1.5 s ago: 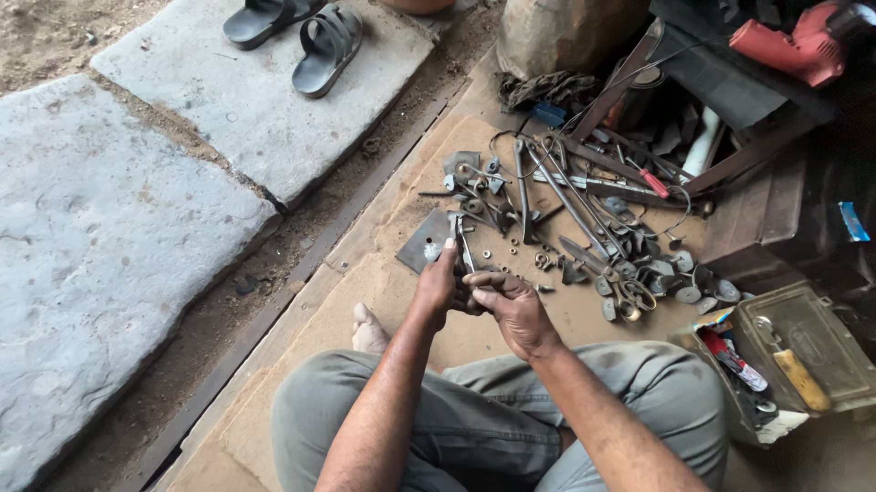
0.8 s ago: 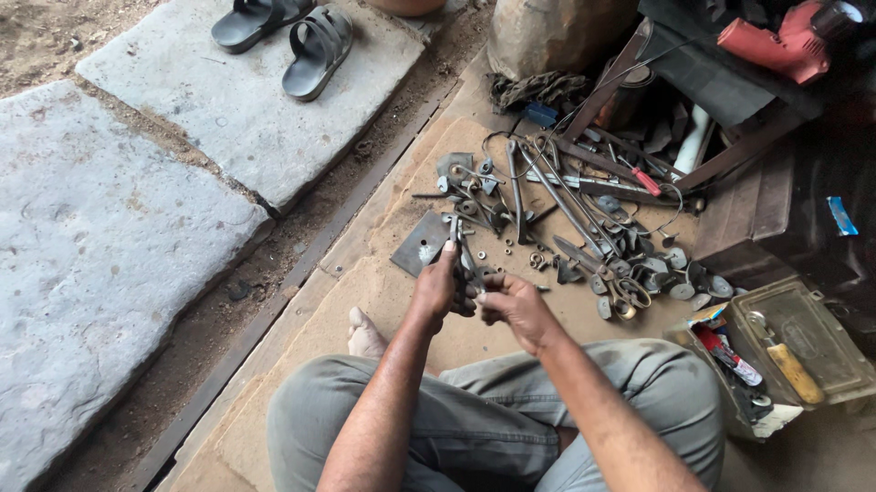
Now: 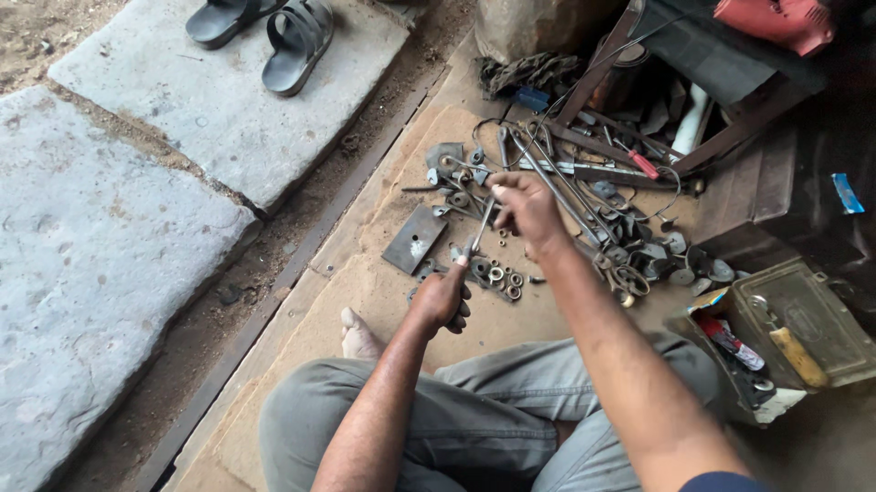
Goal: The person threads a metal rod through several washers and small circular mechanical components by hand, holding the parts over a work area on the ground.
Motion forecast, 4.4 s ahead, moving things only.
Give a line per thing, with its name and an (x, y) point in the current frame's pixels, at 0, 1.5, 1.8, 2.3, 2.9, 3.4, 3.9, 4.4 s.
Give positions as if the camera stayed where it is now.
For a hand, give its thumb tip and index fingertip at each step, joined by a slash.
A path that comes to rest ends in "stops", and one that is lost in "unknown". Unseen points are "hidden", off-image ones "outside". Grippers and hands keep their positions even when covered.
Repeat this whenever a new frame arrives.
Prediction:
metal pliers: (458, 273) (443, 256) (447, 253) (446, 253) (451, 273) (431, 255) (449, 266) (438, 264)
small silver wrench: (485, 221) (452, 287) (454, 273) (460, 269) (479, 220) (448, 258) (481, 246) hidden
small bolt with metal fitting: (475, 251) (451, 232) (459, 234) (458, 234) (448, 235) (441, 236) (465, 248) hidden
left hand: (462, 257)/(465, 298) (451, 244)/(454, 283) (448, 243)/(457, 283) (446, 243)/(457, 284) (462, 258)/(452, 301) (434, 245)/(443, 284) (452, 258)/(453, 297) (442, 251)/(438, 295)
right hand: (498, 191)/(490, 185) (461, 297)/(456, 293) (459, 296)/(450, 292) (461, 298)/(458, 295) (499, 193)/(482, 192) (458, 300)/(456, 267) (488, 251)/(476, 245) (445, 243)/(448, 229)

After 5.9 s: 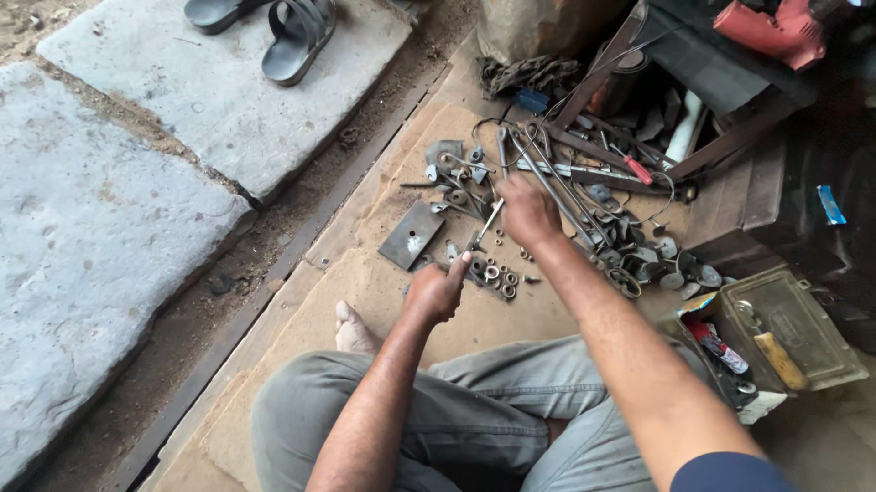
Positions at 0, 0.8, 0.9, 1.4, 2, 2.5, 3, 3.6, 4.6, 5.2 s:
metal pliers: (460, 268) (454, 254) (459, 257) (452, 259) (455, 253) (452, 253) (450, 245) (450, 250) stops
small silver wrench: (489, 221) (466, 266) (471, 271) (478, 225) (467, 259) (481, 224) (500, 250) (475, 242) (469, 260) (466, 262)
small bolt with metal fitting: (478, 247) (467, 238) (474, 239) (465, 242) (469, 236) (464, 236) (461, 230) (461, 234) stops
left hand: (469, 254)/(454, 299) (458, 246)/(447, 280) (464, 246)/(452, 279) (459, 249)/(441, 279) (458, 244)/(452, 286) (455, 245)/(444, 275) (452, 236)/(452, 286) (454, 242)/(444, 272) (461, 247)/(450, 282) (455, 247)/(437, 276)
right hand: (513, 201)/(502, 198) (460, 300)/(456, 300) (463, 295)/(455, 291) (506, 205)/(496, 207) (460, 278)/(461, 278) (512, 209)/(508, 214) (512, 259)/(517, 260) (483, 246)/(489, 247) (463, 276)/(466, 272) (489, 229)/(488, 231)

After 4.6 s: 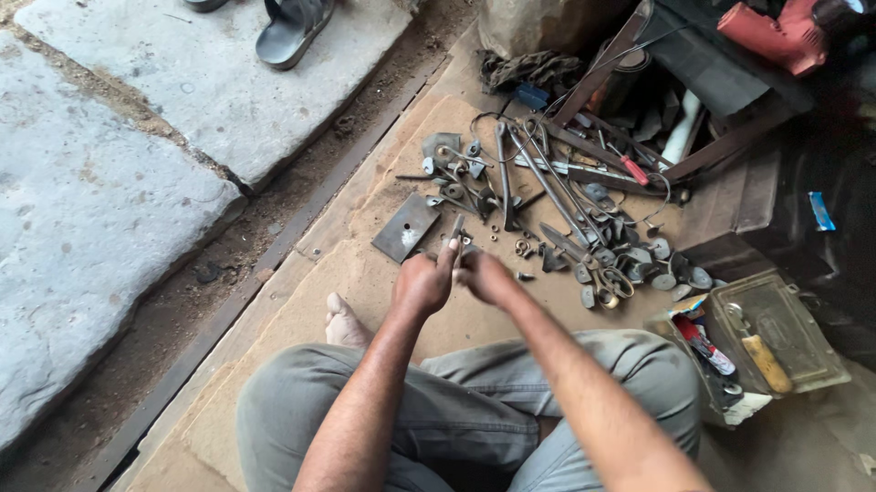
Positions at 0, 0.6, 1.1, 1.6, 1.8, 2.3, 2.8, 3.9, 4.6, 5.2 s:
small silver wrench: (461, 256) (457, 257) (454, 259) (483, 219) (469, 219) (459, 254) (476, 219) (473, 229) (490, 219) (463, 250)
right hand: (454, 272)/(458, 268) (483, 224)/(482, 227) (448, 281)/(452, 281) (505, 197)/(490, 199) (494, 193)/(488, 198) (453, 276)/(461, 279) (501, 199)/(493, 204) (494, 225)/(494, 223) (512, 199)/(502, 204) (467, 259)/(474, 260)

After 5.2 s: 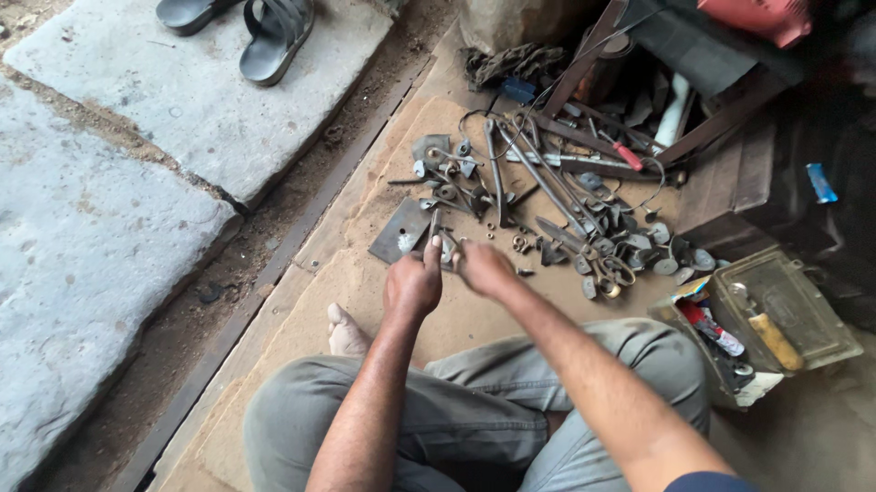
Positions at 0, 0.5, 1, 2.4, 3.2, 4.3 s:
right hand: (456, 256)/(464, 257) (453, 271)/(454, 281) (469, 244)/(462, 250) (441, 281)/(434, 289) (484, 235)/(483, 232) (455, 253)/(462, 257)

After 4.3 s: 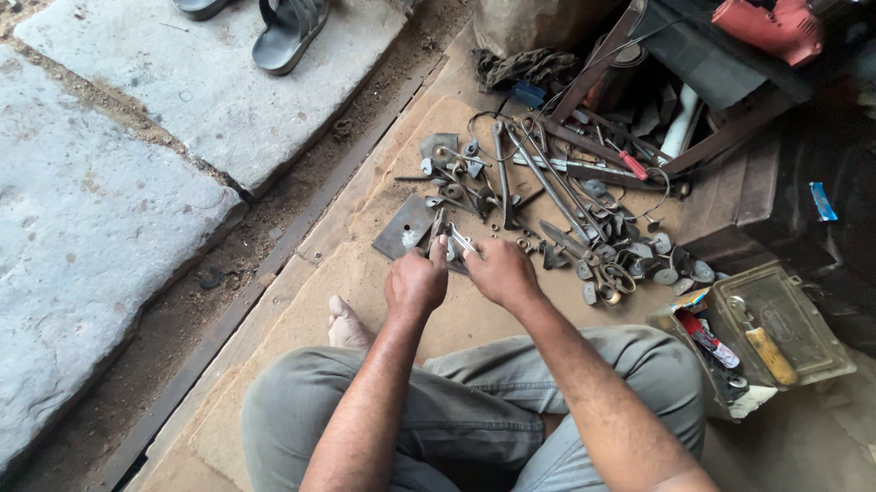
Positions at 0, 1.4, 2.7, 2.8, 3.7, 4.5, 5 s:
small silver wrench: (464, 243) (488, 264) (482, 262) stops
small bolt with metal fitting: (448, 227) (457, 244) hidden hidden hidden hidden hidden
left hand: (441, 237)/(427, 267) (451, 251)/(444, 289) (448, 253)/(441, 291) (446, 251)/(438, 290) (441, 251)/(422, 285) stops
right hand: (466, 252)/(472, 257) (470, 236)/(464, 243) (461, 247)/(463, 242) (459, 243)/(459, 246) (462, 237)/(460, 235) (467, 236)/(459, 236) (461, 243)/(459, 244)

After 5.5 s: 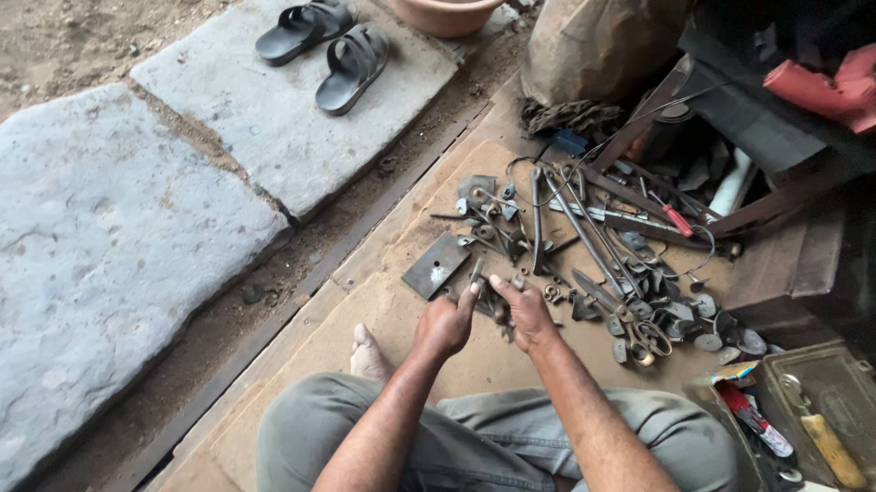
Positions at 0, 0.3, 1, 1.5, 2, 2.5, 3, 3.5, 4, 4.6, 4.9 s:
metal pliers: (469, 291) (471, 291) (470, 291) (467, 294) (470, 298) (467, 307) (454, 317) (466, 346) (477, 351) stops
small silver wrench: (512, 306) (513, 302) (511, 307) (512, 304) (509, 291) (496, 296) (497, 299) (512, 297) (507, 293) (541, 297) (563, 303)
small bolt with metal fitting: hidden hidden hidden (483, 282) (486, 287) (484, 292) (486, 291) (487, 289) (489, 288) (435, 264) (435, 267)
left hand: (474, 286)/(456, 316) (474, 287)/(459, 321) (475, 286)/(455, 313) (471, 289)/(456, 321) (477, 294)/(475, 329) (472, 315)/(463, 327) (462, 322)/(452, 327) (471, 315)/(457, 309) (489, 280)/(480, 302) (439, 278)/(441, 265) (446, 282)/(442, 275)
right hand: (496, 280)/(491, 285) (492, 280)/(490, 280) (499, 281)/(496, 279) (495, 281)/(495, 281) (487, 289)/(490, 286) (487, 295)/(496, 292) (494, 298)/(501, 295) (501, 293)/(499, 296) (493, 293)/(493, 288) (548, 303)/(543, 290) (563, 312)/(561, 301)

